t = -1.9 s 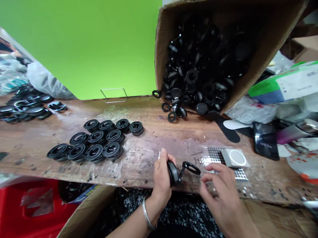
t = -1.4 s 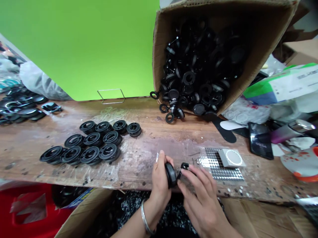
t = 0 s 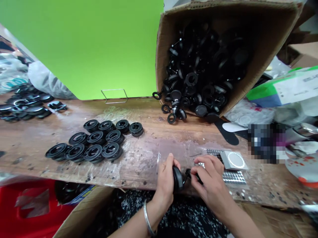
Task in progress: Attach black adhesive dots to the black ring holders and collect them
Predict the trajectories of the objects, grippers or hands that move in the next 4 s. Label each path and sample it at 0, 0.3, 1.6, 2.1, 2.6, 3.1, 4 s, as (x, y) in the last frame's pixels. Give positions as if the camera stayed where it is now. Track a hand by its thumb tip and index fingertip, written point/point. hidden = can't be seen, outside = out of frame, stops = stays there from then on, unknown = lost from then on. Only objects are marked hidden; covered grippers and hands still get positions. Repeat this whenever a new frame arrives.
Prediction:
black ring holder: (180, 178) (172, 178) (128, 173) (128, 170) (138, 168) (126, 142) (126, 142)
left hand: (174, 154)/(180, 171) (166, 157)/(171, 170) (111, 163)/(126, 159) (124, 175)/(130, 162) (134, 176)/(130, 162) (133, 171)/(127, 157) (129, 170)/(132, 164)
right hand: (196, 172)/(192, 175) (192, 182)/(183, 174) (131, 162)/(132, 167) (123, 174)/(124, 160) (134, 174)/(131, 155) (129, 141)/(137, 133) (160, 130)/(163, 125)

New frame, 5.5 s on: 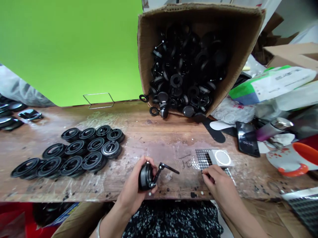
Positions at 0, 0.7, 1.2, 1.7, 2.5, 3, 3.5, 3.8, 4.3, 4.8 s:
black ring holder: (150, 177) (159, 177) (163, 180) (164, 176) (167, 177) (169, 182) (179, 182) (187, 191) (171, 184) (170, 189)
left hand: (148, 157)/(154, 166) (149, 157)/(156, 170) (151, 160)/(160, 175) (151, 156)/(161, 169) (151, 157)/(162, 171) (155, 160)/(163, 176) (168, 173)/(177, 176) (173, 176)/(181, 186) (158, 160)/(169, 173) (158, 163)/(171, 178)
right hand: (206, 174)/(203, 176) (199, 179)/(198, 184) (169, 193)/(164, 195) (198, 187)/(194, 184) (197, 181)/(196, 182) (180, 177)/(173, 178) (191, 187)/(185, 186) (211, 177)/(207, 174) (204, 176)/(203, 179) (185, 180)/(185, 185)

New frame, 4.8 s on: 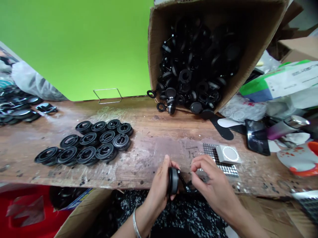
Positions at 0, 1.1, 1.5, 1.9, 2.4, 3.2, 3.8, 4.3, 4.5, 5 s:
black ring holder: (176, 181) (177, 178) (177, 173) (173, 172) (170, 175) (151, 172) (130, 176) (132, 171) (118, 163) (112, 159)
left hand: (168, 154)/(179, 170) (168, 153)/(179, 168) (167, 148)/(178, 161) (158, 151)/(171, 163) (156, 155)/(169, 166) (138, 164)/(146, 157) (138, 177)/(131, 164) (132, 177)/(128, 163) (121, 171)/(108, 161) (112, 164)/(95, 153)
right hand: (194, 172)/(194, 176) (213, 163)/(211, 165) (209, 162)/(207, 164) (196, 171)/(194, 171) (184, 177)/(179, 175) unknown

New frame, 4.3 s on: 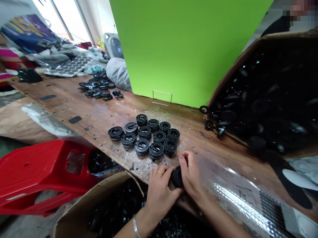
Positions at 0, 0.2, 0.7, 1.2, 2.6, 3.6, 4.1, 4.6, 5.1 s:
black ring holder: (177, 177) (166, 162) (161, 156) (161, 152) (162, 150) stops
clear sheet of black adhesive dots: (261, 207) (261, 207) (261, 207) (261, 207) (265, 215) (220, 139) (203, 150) (209, 152) (211, 171)
grey block with white ring: (299, 223) (299, 223) (299, 223) (299, 223) outside outside outside outside (301, 220)
left hand: (175, 183)/(175, 167) (167, 171)/(161, 156) (161, 161)/(155, 145) (165, 158)/(158, 145) (231, 202)/(235, 195) (224, 148)/(222, 145) (220, 168)/(221, 166) (268, 214)/(265, 216) (236, 190)/(230, 171)
right hand: (181, 158)/(181, 156) (185, 160)/(189, 150) (165, 135)/(172, 129) (175, 143)/(180, 133) outside outside outside outside (312, 226)/outside

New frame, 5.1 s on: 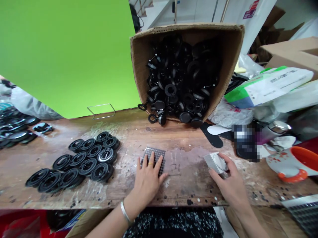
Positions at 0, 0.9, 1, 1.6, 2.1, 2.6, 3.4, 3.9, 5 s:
black ring holder: (160, 118) (160, 118) (160, 118) (160, 120) (153, 155) (151, 166) (146, 179) (153, 185) (150, 177)
clear sheet of black adhesive dots: (159, 163) (166, 175) (157, 178) stops
grey block with white ring: (217, 163) (210, 170) (203, 165) (207, 169) (210, 172) stops
left hand: (168, 172)/(165, 157) (171, 183)/(173, 167) (166, 179)/(169, 168) (143, 171)/(148, 168) (140, 168)/(141, 153) (143, 162)/(143, 155) (135, 165)/(145, 171) (143, 174)/(155, 179) (141, 161)/(149, 170)
right hand: (211, 168)/(219, 155) (203, 163)/(209, 152) (194, 153)/(195, 145) (155, 123)/(160, 119) (147, 154)/(153, 162) (177, 169)/(177, 173) (177, 167)/(177, 171) (157, 175)/(157, 180) (177, 172)/(175, 176)

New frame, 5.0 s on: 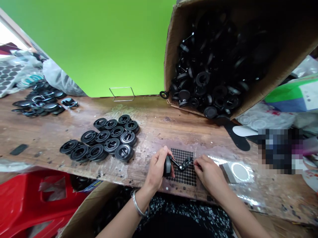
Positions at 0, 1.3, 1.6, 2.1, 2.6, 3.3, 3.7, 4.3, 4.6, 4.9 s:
black ring holder: (172, 165) (174, 169) (175, 171) (191, 173) (166, 161) (168, 167) (169, 171) (166, 166) stops
left hand: (168, 148)/(173, 158) (171, 151)/(176, 163) (167, 150)/(175, 159) (185, 166)/(195, 164) (153, 141)/(165, 154) (162, 148)/(166, 160) (164, 150)/(169, 162) (159, 149)/(165, 160) stops
right hand: (196, 165)/(194, 168) (186, 182)/(179, 170) (192, 174)/(193, 156) (200, 159)/(197, 167) (199, 167)/(196, 170) (187, 176)/(186, 180) (178, 175)/(177, 180) (196, 174)/(193, 174) (196, 169)/(193, 172) (197, 170)/(194, 173)

